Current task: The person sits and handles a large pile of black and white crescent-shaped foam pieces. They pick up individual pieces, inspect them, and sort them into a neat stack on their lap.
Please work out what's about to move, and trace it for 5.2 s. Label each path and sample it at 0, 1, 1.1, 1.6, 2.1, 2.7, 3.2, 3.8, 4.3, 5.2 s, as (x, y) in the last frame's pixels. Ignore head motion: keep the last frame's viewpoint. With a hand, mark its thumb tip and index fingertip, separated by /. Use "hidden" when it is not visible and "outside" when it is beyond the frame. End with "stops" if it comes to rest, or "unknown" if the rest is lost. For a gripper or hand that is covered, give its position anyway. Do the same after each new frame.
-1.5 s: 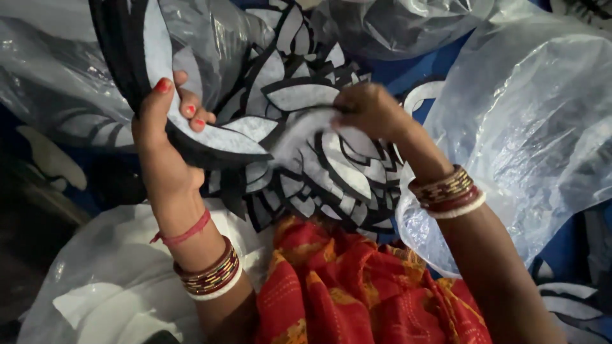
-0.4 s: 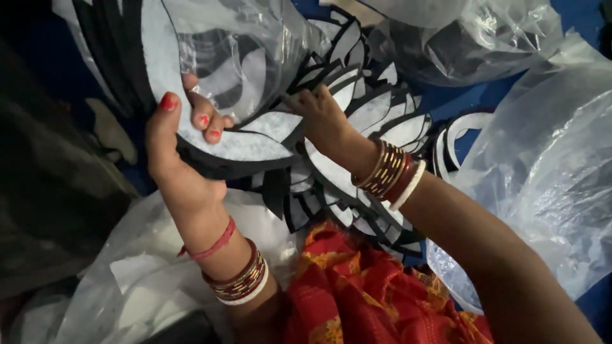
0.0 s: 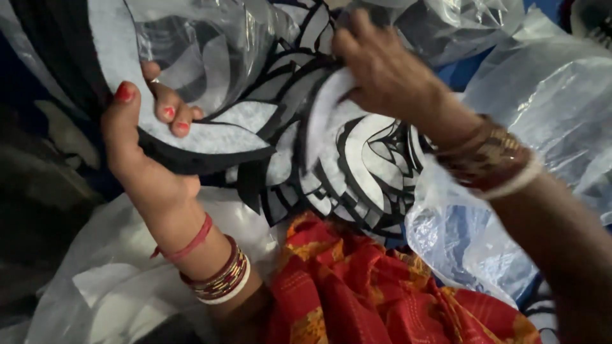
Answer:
thick stack of black and white foam crescents: (139, 115) (155, 124) (154, 124) (155, 126) (156, 118) (156, 107) (161, 108) (175, 97) (169, 105) (165, 110)
loose bunch of black and white foam crescents: (323, 105) (355, 167) (355, 167) (358, 170) (335, 166) (387, 169) (381, 184) (436, 113) (407, 98) (362, 144)
left hand: (121, 90)/(158, 74) (147, 94)/(172, 80) (146, 94)/(171, 79) (148, 94)/(174, 82) (151, 96)/(176, 79) (152, 95)/(172, 82) (165, 90)/(184, 80) (180, 82)/(194, 70) (174, 84)/(192, 73) (172, 83)/(190, 71)
right hand: (348, 80)/(340, 45) (366, 126)/(321, 121) (360, 126)/(315, 121) (374, 139)/(343, 129) (354, 151)/(323, 118) (396, 141)/(376, 119) (388, 171)/(359, 147) (429, 137)/(416, 118) (427, 110)/(450, 60) (389, 157)/(387, 115)

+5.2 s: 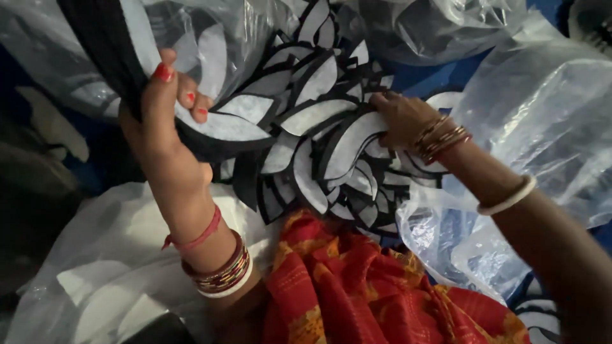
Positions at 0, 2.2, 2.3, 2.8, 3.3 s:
thick stack of black and white foam crescents: (158, 100) (335, 72) (341, 83) (349, 105) (430, 227)
loose bunch of black and white foam crescents: (354, 134) (514, 149) (390, 164) (374, 202) hidden
left hand: (164, 71)/(181, 60) (321, 116)/(313, 78) (324, 127)/(320, 85) (352, 129)/(356, 142) (391, 259)/(409, 229)
right hand: (380, 145)/(377, 104) (511, 167)/(537, 92) (416, 154)/(415, 86) (394, 170)/(406, 146) (464, 219)/(484, 189)

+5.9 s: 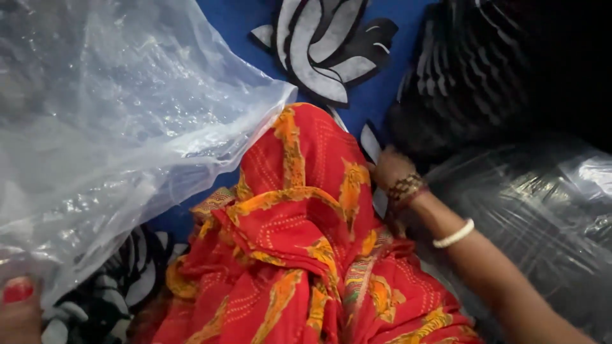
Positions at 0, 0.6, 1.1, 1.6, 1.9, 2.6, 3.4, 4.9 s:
single black and white foam crescent: (377, 172) (347, 204) outside stops
small stack of black and white foam crescents: hidden hidden hidden outside outside outside outside (2, 323)
right hand: (368, 164)/(387, 155) (337, 217)/(326, 172) (253, 201)/(221, 170) (29, 276)/outside outside outside/(30, 289) outside outside

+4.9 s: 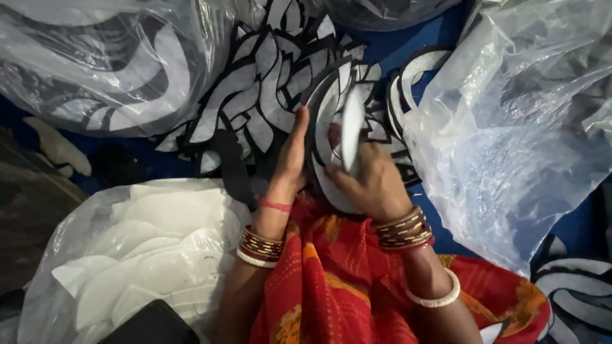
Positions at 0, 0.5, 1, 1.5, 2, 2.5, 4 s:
small stack of black and white foam crescents: (337, 129) (339, 132) (422, 110) (378, 135) (379, 135) (381, 133) (395, 135)
left hand: (301, 110)/(332, 113) (298, 112)/(321, 114) (301, 117)/(332, 118) (319, 113)/(321, 95) (234, 111)/(216, 86) (242, 135)/(229, 103) (220, 139)/(199, 115)
right hand: (334, 165)/(353, 146) (339, 194)/(349, 165) (381, 148)/(380, 154) (373, 141)/(365, 146) (365, 151)/(365, 164) (366, 151)/(366, 165) (395, 140)/(376, 142)

